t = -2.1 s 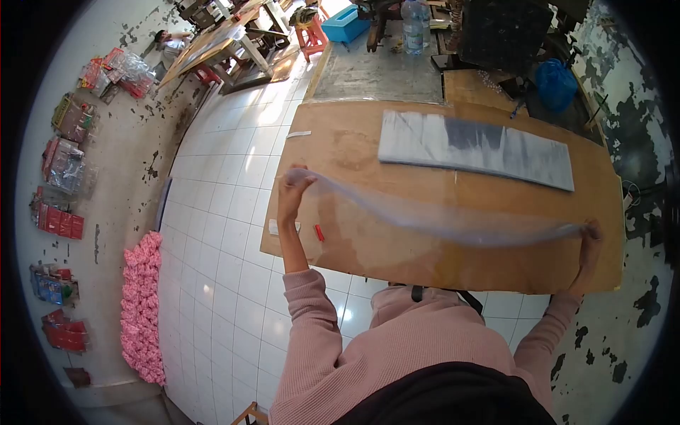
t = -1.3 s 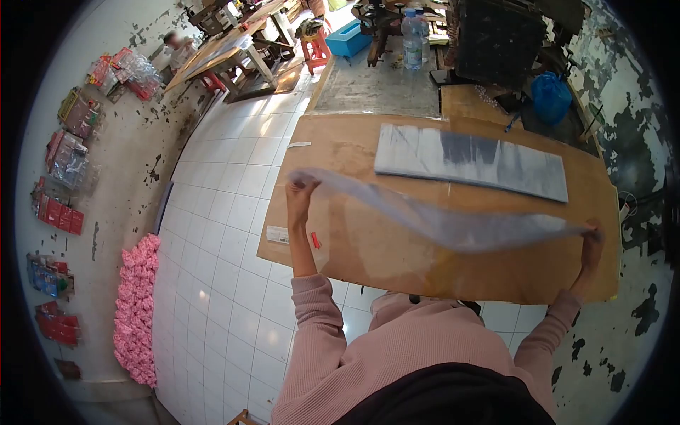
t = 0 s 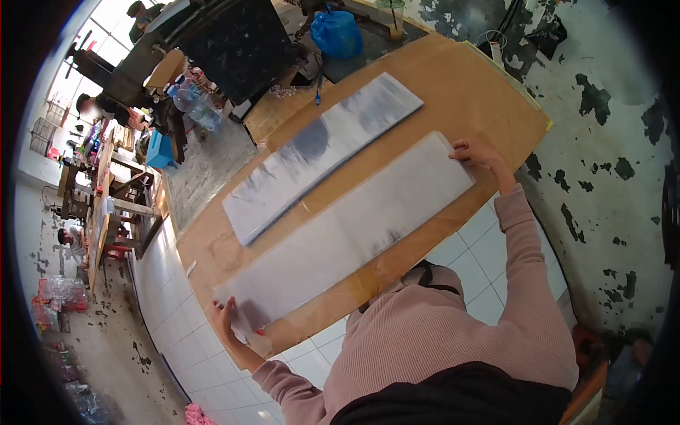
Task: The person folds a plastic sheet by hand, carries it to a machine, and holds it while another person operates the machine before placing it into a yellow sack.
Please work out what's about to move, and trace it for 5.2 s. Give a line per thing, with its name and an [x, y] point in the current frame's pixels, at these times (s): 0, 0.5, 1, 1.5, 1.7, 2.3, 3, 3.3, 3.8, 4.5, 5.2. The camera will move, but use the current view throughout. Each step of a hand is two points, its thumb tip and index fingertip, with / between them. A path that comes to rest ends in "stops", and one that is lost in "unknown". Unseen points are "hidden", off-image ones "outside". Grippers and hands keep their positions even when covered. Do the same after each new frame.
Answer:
bunch of long clear plastic sheets: [348, 232] [350, 220] [367, 197] [368, 189] [370, 190] [377, 187] [383, 194] [372, 192] [348, 233] [313, 267] [280, 233]
thin clear plastic strip: hidden hidden hidden hidden hidden hidden [544, 183] [519, 149] [484, 110] stops
left hand: [229, 298]/[220, 297] [416, 165]/[408, 143] [429, 161]/[422, 139] [430, 152]/[423, 132] [438, 148]/[434, 149] [440, 145]/[438, 144] [388, 131]/[389, 134] [433, 144]/[428, 137] [220, 304]/[215, 304] [232, 318]/[230, 312] [211, 312]/[205, 310]
right hand: [450, 154]/[448, 152] [451, 162]/[453, 147] [452, 162]/[451, 146] [445, 150]/[447, 151] [448, 146]/[445, 151] [444, 134]/[445, 138] [550, 162]/[548, 163] [533, 104]/[526, 103] [453, 154]/[457, 150] [437, 150]/[444, 148] [456, 141]/[455, 129]

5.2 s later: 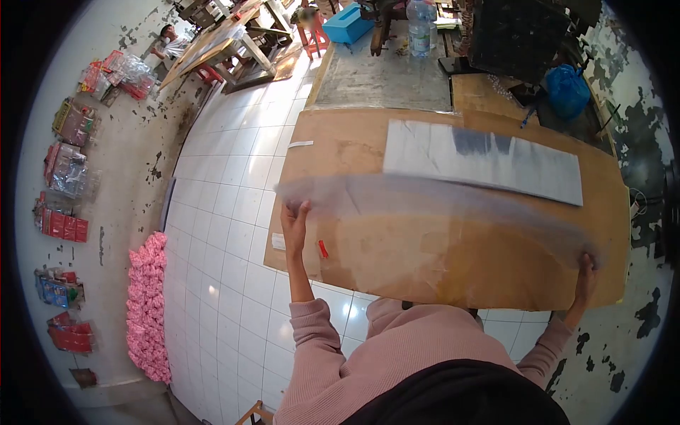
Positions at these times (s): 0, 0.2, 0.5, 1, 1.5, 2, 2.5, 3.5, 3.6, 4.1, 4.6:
bunch of long clear plastic sheets: [446, 200] [449, 206] [457, 196] [462, 227] [456, 245] [467, 241] [464, 237] [462, 235] [465, 231] [469, 241] [470, 245]
left hand: [307, 202]/[301, 194] [325, 208]/[314, 196] [321, 198]/[316, 194] [340, 206]/[336, 204] [340, 216]/[335, 196] [388, 233]/[385, 201] [392, 240]/[389, 214] [363, 237]/[362, 233] [371, 241]/[372, 238] [382, 239]/[376, 214] [396, 239]/[390, 224]
right hand: [584, 256]/[588, 247] [578, 254]/[582, 247] [590, 247]/[592, 243] [596, 258]/[606, 247] [584, 242]/[593, 231] [412, 226]/[412, 209] [404, 230]/[411, 224] [394, 205]/[397, 198] [393, 212]/[393, 199] [411, 237]/[411, 221] [416, 243]/[415, 231]

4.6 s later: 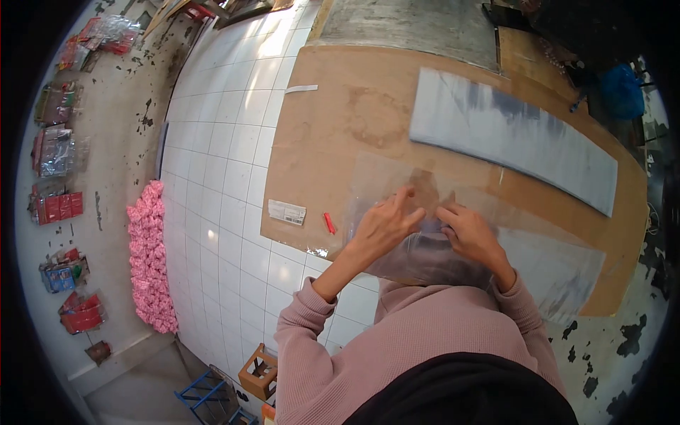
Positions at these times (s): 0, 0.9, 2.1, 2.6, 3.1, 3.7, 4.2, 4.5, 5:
bunch of long clear plastic sheets: [505, 253] [507, 253] [504, 261] [509, 257] [510, 256] [518, 257] [498, 274] [530, 273] [558, 286]
short clear plastic offcuts: hidden hidden hidden [388, 268] [375, 257] [358, 276] [319, 301] [335, 317] [367, 316]
left hand: [420, 228]/[415, 210] [337, 220]/[328, 207] [413, 242]/[405, 224] [393, 246]/[387, 246] [416, 233]/[398, 229] [357, 241]/[353, 249] [293, 254]/[297, 259] [309, 271]/[314, 277] [341, 273]/[343, 278]
right hand: [443, 234]/[444, 220] [449, 233]/[447, 216] [440, 237]/[445, 230] [441, 226]/[447, 223] [446, 238]/[439, 224] [460, 237]/[462, 232] [486, 250]/[497, 248] [562, 236]/[556, 235] [607, 252]/[598, 253]

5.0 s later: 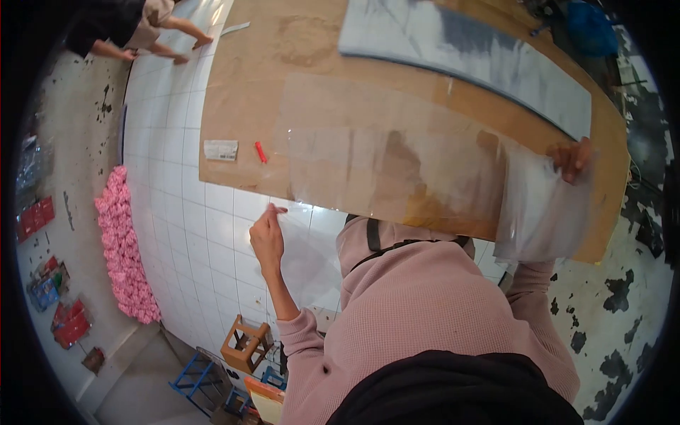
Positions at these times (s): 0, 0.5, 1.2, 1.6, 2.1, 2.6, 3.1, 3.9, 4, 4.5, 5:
bunch of long clear plastic sheets: [537, 207] [591, 290] [592, 292] [590, 287] [590, 247] [555, 200] [574, 228] [464, 38] [488, 39] [475, 38] [475, 38]
long clear plastic sheet: [420, 165] [420, 165] [420, 165] [420, 165] [420, 165] [420, 165] [420, 165] [420, 165] [420, 165] [427, 160] [382, 148]
short clear plastic offcuts: [310, 255] [302, 240] [270, 226] [265, 224] [267, 227] [224, 247] [223, 228] [284, 231] [278, 236] [277, 262] [225, 298]
left hand: [274, 205]/[281, 213] [269, 184]/[270, 189] [228, 179]/[230, 185] [223, 180]/[224, 180] [210, 193]/[215, 181] [177, 232]/[184, 224] [179, 208]/[187, 204] [217, 197]/[230, 198] [212, 217]/[226, 217] [241, 222]/[254, 222] [194, 240]/[215, 246]
right hand: [592, 164]/[581, 167] [632, 317]/[632, 313] [607, 310]/[606, 305] [607, 297]/[606, 293] [625, 212]/[623, 211] [617, 118]/[607, 113] [661, 218]/[657, 203] outside outside [323, 87]/[326, 69] [241, 90]/[238, 104]

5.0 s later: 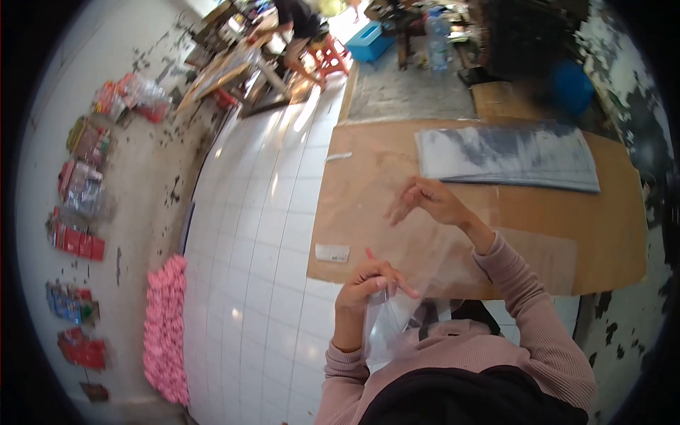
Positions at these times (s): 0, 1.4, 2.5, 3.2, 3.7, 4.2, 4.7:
short clear plastic offcuts: [388, 324] [513, 355] [550, 416] outside outside hidden hidden
left hand: [377, 278]/[384, 288] [544, 335]/[534, 331] [570, 411]/[564, 409] outside outside unknown

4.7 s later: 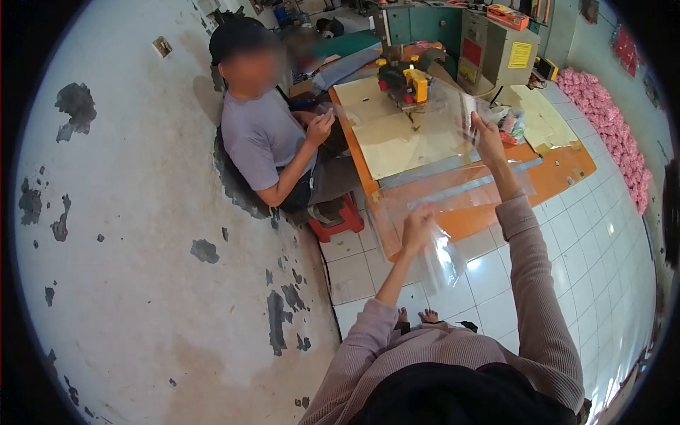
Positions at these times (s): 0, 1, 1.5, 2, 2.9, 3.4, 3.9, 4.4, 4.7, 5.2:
long clear plastic sheet: [425, 159] [424, 162] [418, 146] [401, 156] [395, 174] [364, 210] [353, 269] [352, 285] [344, 299] [358, 285]
short clear plastic offcuts: [442, 258] [451, 294] [445, 292] [396, 302] [410, 288] [357, 296] [341, 298] [344, 304] [341, 312] [355, 302]
left hand: [431, 214]/[431, 205] [446, 253]/[448, 251] [429, 255]/[432, 254] [380, 267]/[380, 257] [420, 247]/[417, 237] [348, 245]/[347, 230] [317, 247]/[319, 244] [326, 252]/[328, 249] [319, 256]/[323, 252] [327, 252]/[332, 252]
right hand: [475, 114]/[464, 114] [462, 109]/[455, 108] [465, 68]/[458, 66] [434, 38]/[430, 48] [406, 116]/[394, 118] [367, 180]/[361, 177] [357, 236]/[354, 233] [378, 259]/[375, 246] [354, 271]/[355, 260] [366, 250]/[368, 243]

